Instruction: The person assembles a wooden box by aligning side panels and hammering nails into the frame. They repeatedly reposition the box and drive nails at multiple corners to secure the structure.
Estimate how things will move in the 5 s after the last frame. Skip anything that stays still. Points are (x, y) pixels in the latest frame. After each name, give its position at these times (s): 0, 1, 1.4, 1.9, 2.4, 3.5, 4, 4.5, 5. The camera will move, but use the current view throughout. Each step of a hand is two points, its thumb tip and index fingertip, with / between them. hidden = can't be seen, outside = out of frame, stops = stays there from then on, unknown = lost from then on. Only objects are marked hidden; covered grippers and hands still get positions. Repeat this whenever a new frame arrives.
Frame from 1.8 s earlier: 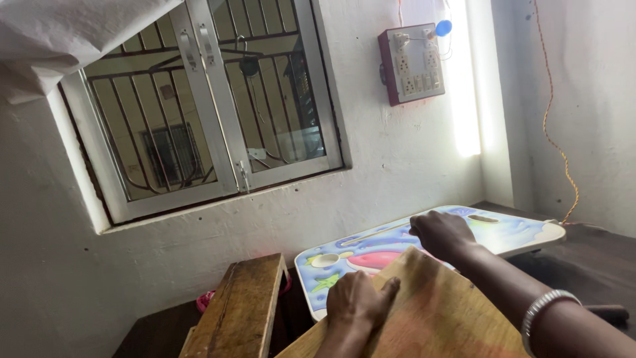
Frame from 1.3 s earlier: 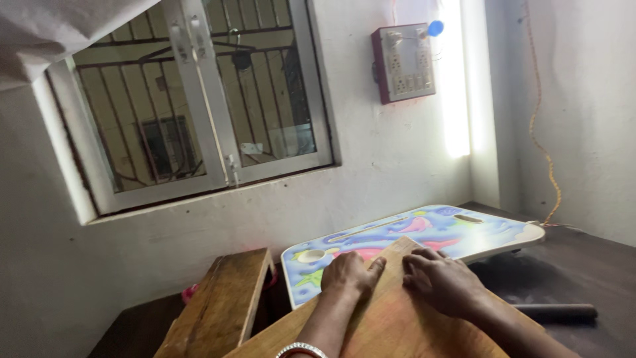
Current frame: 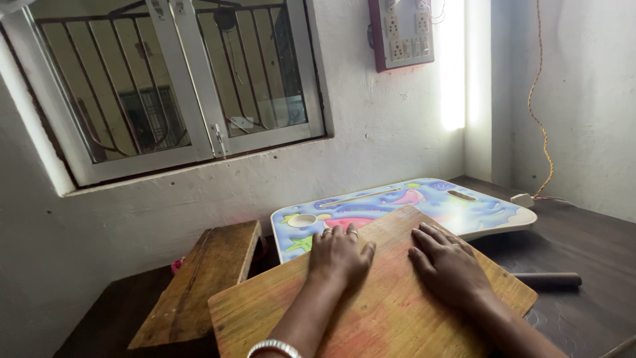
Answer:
low wooden stool with yellow underside: (378, 298) (369, 314) (366, 315) (361, 303) (374, 317) (362, 322) (350, 352) (309, 354) outside
left hand: (373, 243)/(348, 224) (421, 339)/(387, 280) (406, 322)/(352, 278) outside/(364, 314) outside/(379, 333) (303, 300)/(296, 274) (291, 288)/(291, 243) (268, 291)/(280, 246) (281, 283)/(263, 249)
right hand: (414, 250)/(418, 228) (434, 256)/(432, 248) (438, 265)/(433, 253) (440, 268)/(435, 253) (440, 350)/(424, 306) (402, 221)/(370, 212) (403, 264)/(375, 230) (373, 272)/(337, 226) (354, 269)/(325, 232)

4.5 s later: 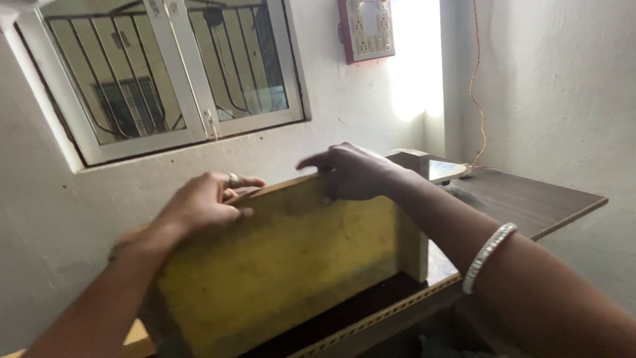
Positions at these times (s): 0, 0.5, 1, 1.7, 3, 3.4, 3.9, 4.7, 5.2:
low wooden stool with yellow underside: (283, 259) (273, 266) (256, 250) (247, 266) (231, 271) (251, 274) (294, 284) (309, 297) (295, 304)
long dark nail: hidden hidden hidden (405, 258) (347, 240) (344, 244) (351, 221) (359, 205) (353, 207)
left hand: (252, 216)/(261, 187) (262, 212)/(248, 194) (334, 203)/(316, 161) (323, 209)/(291, 176) (325, 213)/(302, 176) (323, 215)/(297, 191) (325, 236)/(299, 217) (340, 239)/(330, 230) (338, 256)/(331, 251)
right hand: (328, 198)/(302, 170) (316, 202)/(294, 176) (366, 216)/(350, 178) (398, 246)/(397, 241) (358, 249)/(360, 245) (357, 252)/(361, 252) (362, 238)/(360, 231) (365, 225)/(364, 217) (369, 232)/(374, 224)

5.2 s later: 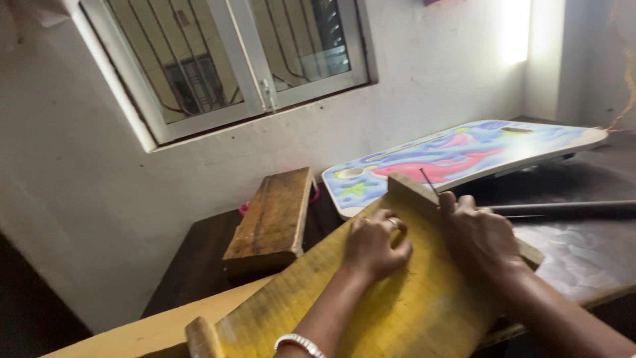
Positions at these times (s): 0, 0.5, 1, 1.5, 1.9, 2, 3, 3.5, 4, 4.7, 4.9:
low wooden stool with yellow underside: (363, 288) (361, 295) (371, 288) (378, 279) (389, 275) (392, 277) (388, 279) (393, 275) (400, 270) (410, 265) (411, 264)
long dark nail: (431, 186) (442, 179) (447, 180) (463, 177) (479, 173) (482, 177) (487, 176) (495, 173) (509, 171) (542, 184) (550, 187)
left hand: (412, 242)/(404, 234) (256, 354)/(249, 344) outside/(342, 315) outside/(358, 300) outside/(344, 315) outside/(351, 315) (361, 334)/(368, 312) (366, 330)/(369, 311) (370, 326)/(374, 305) (369, 315)/(376, 297) (370, 318)/(376, 295)
right hand: (451, 215)/(458, 205) (462, 218)/(473, 200) (469, 215)/(476, 203) (480, 231)/(489, 200) (488, 227)/(506, 210) (489, 221)/(506, 207) (497, 225)/(515, 202) (504, 220)/(521, 207) (507, 207)/(527, 211) (546, 225)/(563, 235) (548, 228)/(568, 226)

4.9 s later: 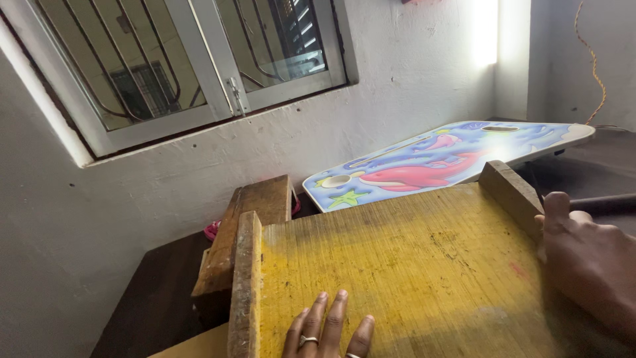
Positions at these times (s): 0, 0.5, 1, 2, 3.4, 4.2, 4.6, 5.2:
low wooden stool with yellow underside: (402, 273) (407, 280) (407, 279) (408, 272) (386, 261) (393, 276) (417, 292) (418, 297)
long dark nail: (537, 184) (539, 188) (535, 187) (552, 192) (526, 183) (533, 189) (549, 205) (540, 199)
left hand: (363, 339)/(367, 313) (367, 332)/(363, 314) (366, 331)/(368, 312) (367, 323)/(367, 307) (470, 271)/(426, 221) (504, 346)/(457, 274) outside/(374, 334) (294, 314)/(246, 267)
right hand: (538, 227)/(557, 223) (535, 223)/(551, 231) (543, 214)/(548, 235) (551, 220)/(570, 234) (532, 209)/(543, 205) (541, 221)/(551, 202) (550, 225)/(562, 214) (567, 229)/(557, 204)

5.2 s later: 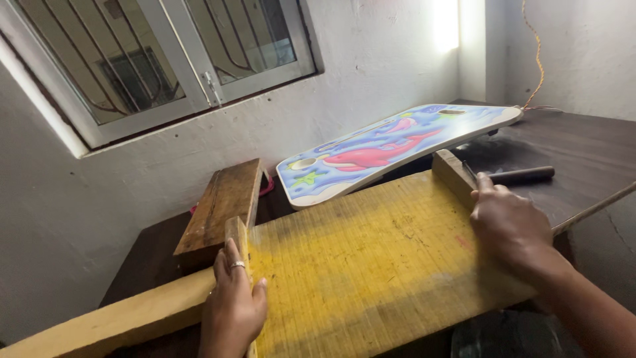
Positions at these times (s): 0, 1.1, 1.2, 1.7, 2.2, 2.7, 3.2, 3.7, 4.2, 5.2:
low wooden stool with yellow underside: (368, 259) (314, 215) (316, 220) (314, 222) (316, 223) (318, 219) (306, 221) (321, 193) (302, 203) (319, 195)
long dark nail: (471, 174) (474, 131) (476, 136) (468, 81) (346, 92) (315, 101) (378, 71) (410, 66) (419, 61) (419, 65)
left hand: (265, 277)/(223, 239) (202, 281)/(187, 269) (205, 284)/(193, 270) (188, 254)/(143, 225) (170, 198)/(168, 184) (257, 150)/(238, 169) (409, 111)/(385, 101) (411, 70)/(414, 72) (424, 76)/(422, 93) (422, 67)/(415, 80)
right hand: (489, 198)/(486, 178) (482, 153)/(478, 135) (481, 157)/(477, 138) (475, 103)/(467, 96) (379, 101)/(366, 102) (344, 118)/(332, 111) (393, 80)/(387, 80) (413, 79)/(414, 76) (421, 73)/(418, 65) (424, 72)/(422, 61)

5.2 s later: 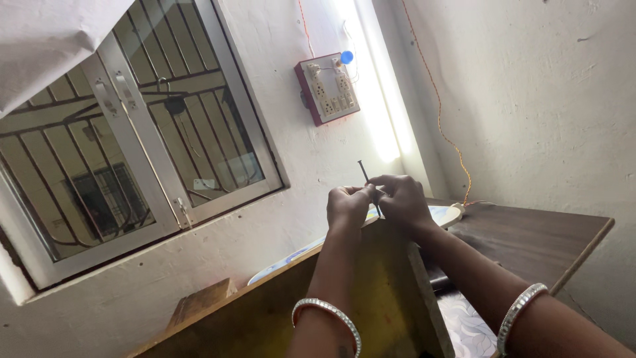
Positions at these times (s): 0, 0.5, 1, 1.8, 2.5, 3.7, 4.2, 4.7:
low wooden stool with yellow underside: (298, 313) (294, 316) (296, 312) (300, 314) (310, 303) (325, 295) (309, 300) (301, 305)
right hand: (373, 191)/(370, 182) (374, 190)/(371, 183) (373, 191)/(369, 180) (374, 192)/(371, 182) (369, 194)/(370, 182) (408, 202)/(405, 201) (408, 271)/(418, 258) (402, 290)/(401, 285)

